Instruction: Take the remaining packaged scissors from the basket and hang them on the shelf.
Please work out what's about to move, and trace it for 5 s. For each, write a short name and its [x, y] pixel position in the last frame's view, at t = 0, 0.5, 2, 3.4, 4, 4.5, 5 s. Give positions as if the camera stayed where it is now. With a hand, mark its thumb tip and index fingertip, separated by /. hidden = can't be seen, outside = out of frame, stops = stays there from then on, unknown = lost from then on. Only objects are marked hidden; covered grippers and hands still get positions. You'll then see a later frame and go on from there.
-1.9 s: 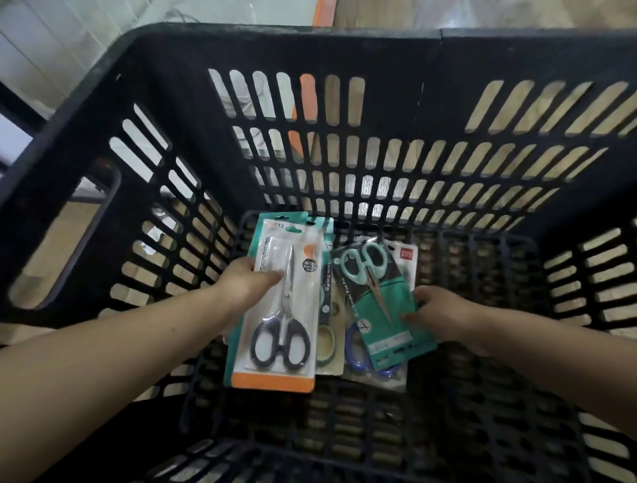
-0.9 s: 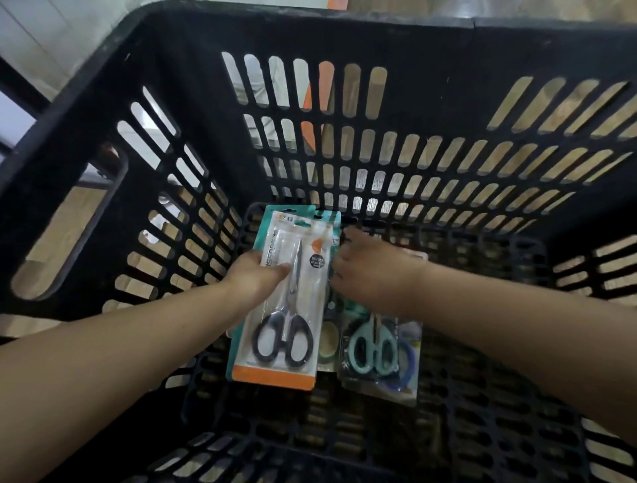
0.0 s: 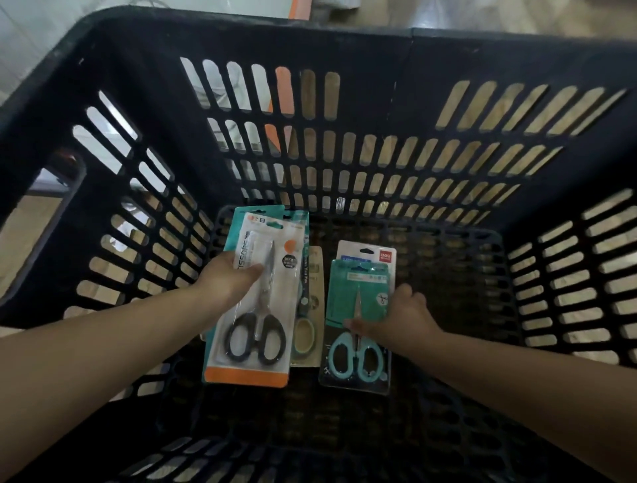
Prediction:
mint scissors in teal pack: [357, 325] [391, 308] hidden hidden hidden hidden hidden
right hand: [347, 323]/[391, 296] [382, 299]/[398, 293] unknown

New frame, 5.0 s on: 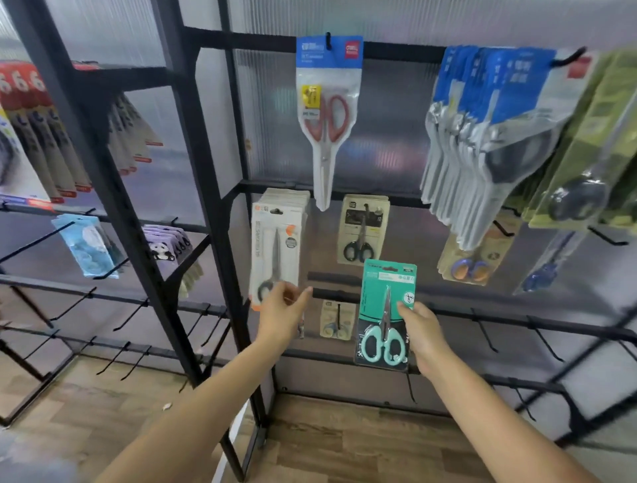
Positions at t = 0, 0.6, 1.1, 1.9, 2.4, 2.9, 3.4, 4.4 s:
mint scissors in teal pack: [385, 315] [512, 440] [504, 454] [414, 365] [408, 359] [401, 340] [399, 326] [485, 376]
left hand: [309, 288]/[301, 298] [468, 438]/[464, 451] [458, 455]/[462, 468] [396, 380]/[400, 391] [391, 374]/[393, 382] [386, 349]/[389, 359] [384, 332]/[378, 338] outside
right hand: [397, 303]/[390, 306] [512, 411]/[501, 412] [515, 401]/[513, 402] [426, 339]/[429, 339] [421, 337]/[425, 336] [417, 324]/[420, 327] [424, 322]/[419, 320] outside

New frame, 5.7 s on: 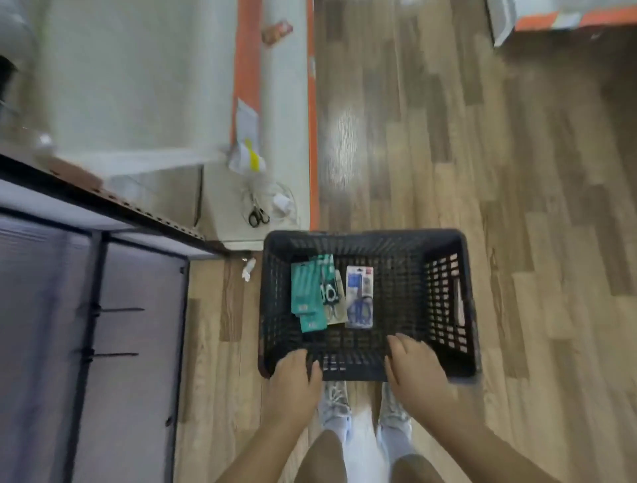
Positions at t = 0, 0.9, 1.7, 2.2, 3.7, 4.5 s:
mint scissors in teal pack: [304, 288] [302, 284] [302, 264] [302, 272] [303, 277] [309, 280]
mint scissors in teal pack: [313, 307] [313, 307] [313, 306] [312, 306] [334, 294] [343, 286]
left hand: [314, 353]/[315, 355] [316, 290]/[291, 286] [305, 277]/[306, 276] [304, 272]/[303, 272] [306, 276]/[301, 275] [317, 281]/[313, 278]
right hand: [386, 355]/[385, 335] [340, 272]/[337, 261] [319, 299]/[328, 303] [322, 297]/[324, 299] [328, 295]/[341, 279] [343, 280]/[345, 277]

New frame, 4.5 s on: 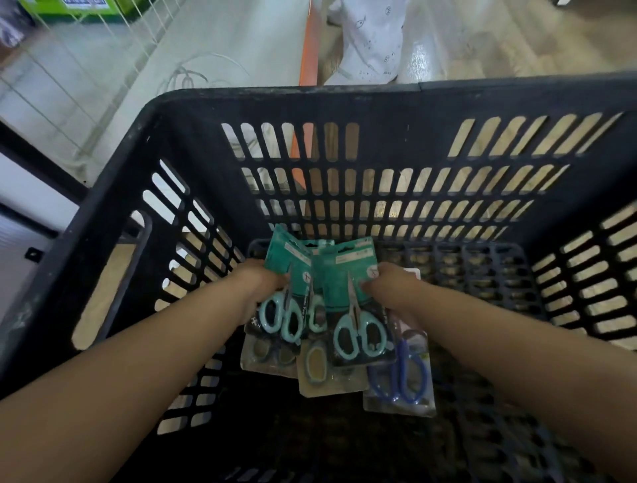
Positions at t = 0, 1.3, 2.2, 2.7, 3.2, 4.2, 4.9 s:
mint scissors in teal pack: [285, 286] [306, 326] hidden hidden hidden hidden hidden
mint scissors in teal pack: [355, 302] [422, 346] hidden hidden hidden hidden hidden
left hand: [296, 275]/[290, 273] [293, 292]/[287, 293] unknown
right hand: [355, 283]/[359, 282] [425, 300]/[415, 313] unknown

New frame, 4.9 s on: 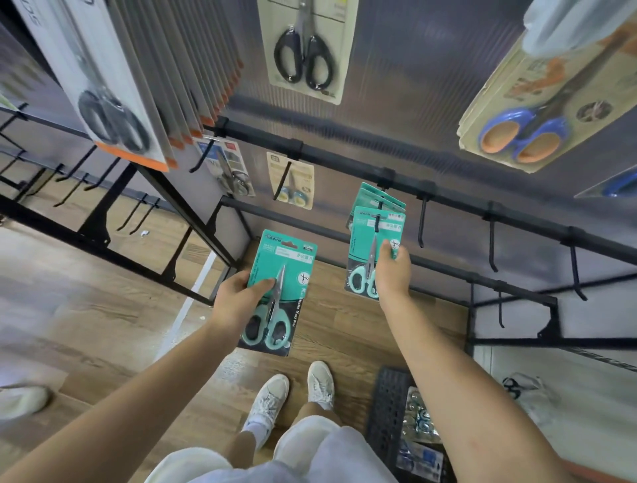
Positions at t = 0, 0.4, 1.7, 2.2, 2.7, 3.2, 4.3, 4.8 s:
mint scissors in teal pack: [276, 293] [278, 291] [356, 285] [361, 264] [368, 244] [374, 226] [367, 220] [367, 220]
mint scissors in teal pack: [374, 254] [373, 231] [372, 214] [372, 214] [372, 214] hidden hidden hidden
left hand: [274, 276]/[270, 276] [275, 272]/[271, 273] [330, 294]/[325, 302] [334, 268]/[331, 273] [338, 244]/[342, 241] [349, 227]/[351, 214] outside outside
right hand: [383, 240]/[381, 250] [386, 229]/[382, 239] [389, 247]/[390, 248] [387, 228]/[388, 227] [389, 213]/[394, 213] [404, 216]/[405, 210] outside outside

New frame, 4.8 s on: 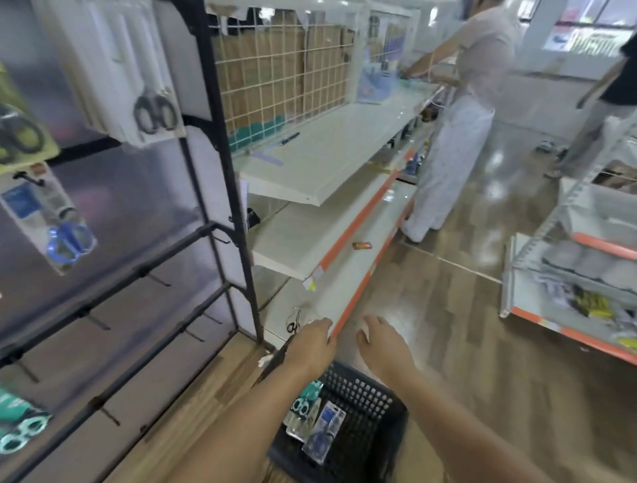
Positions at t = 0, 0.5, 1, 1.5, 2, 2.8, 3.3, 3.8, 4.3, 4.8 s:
mint scissors in teal pack: [307, 398] [307, 398] [307, 398] [307, 398] [307, 398] [298, 399] [306, 317] [236, 333] outside outside
blue scissors in white pack: [324, 431] [324, 431] [324, 431] [324, 431] [326, 436] [326, 436] [351, 325] [297, 341] [191, 423] [69, 470]
left hand: [332, 331]/[330, 322] [317, 286]/[321, 284] [292, 334]/[295, 337] [290, 412]/[287, 410] [315, 398]/[303, 385] [298, 390]/[299, 390] [305, 302]/[305, 303] [225, 323]/[230, 323] outside outside
right hand: [360, 326]/[362, 320] [339, 291]/[347, 290] [334, 350]/[341, 348] [327, 432]/[334, 431] [323, 419]/[345, 425] [334, 424]/[334, 423] [359, 310]/[359, 309] [299, 320]/[297, 325] [185, 391]/[180, 390] [55, 427]/[56, 431]

